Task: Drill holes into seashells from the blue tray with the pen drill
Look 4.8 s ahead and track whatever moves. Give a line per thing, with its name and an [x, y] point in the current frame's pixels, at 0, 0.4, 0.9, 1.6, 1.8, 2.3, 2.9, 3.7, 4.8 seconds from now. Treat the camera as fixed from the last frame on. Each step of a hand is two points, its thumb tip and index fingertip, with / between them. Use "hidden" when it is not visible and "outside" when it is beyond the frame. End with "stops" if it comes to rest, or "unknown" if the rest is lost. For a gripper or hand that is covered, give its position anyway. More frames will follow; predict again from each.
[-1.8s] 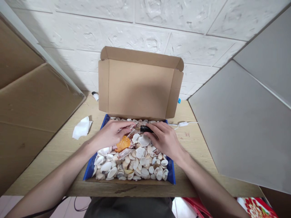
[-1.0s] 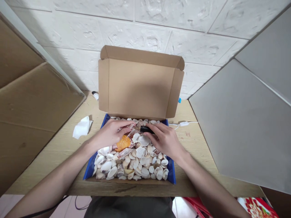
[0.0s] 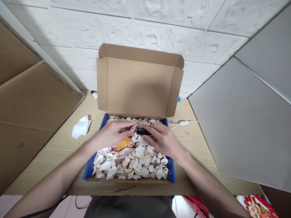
black pen drill: [143, 131] [145, 128] [147, 126] [148, 124] stops
small pinkish seashell: [134, 128] [130, 122] [128, 121] [127, 119] [128, 120] hidden hidden hidden hidden
small white seashell: [135, 138] [135, 138] [135, 138] [135, 138] [135, 138] [135, 138] [136, 137] [133, 126] [128, 120]
left hand: [134, 131]/[138, 127] [132, 125]/[136, 122] [129, 122]/[133, 116] [131, 121]/[130, 115] [129, 119]/[131, 116] [130, 121]/[131, 121] [136, 140]/[127, 142] [132, 123]/[130, 126] [129, 117]/[131, 119]
right hand: [143, 136]/[141, 126] [145, 132]/[143, 124] [147, 130]/[146, 122] [148, 128]/[147, 121] stops

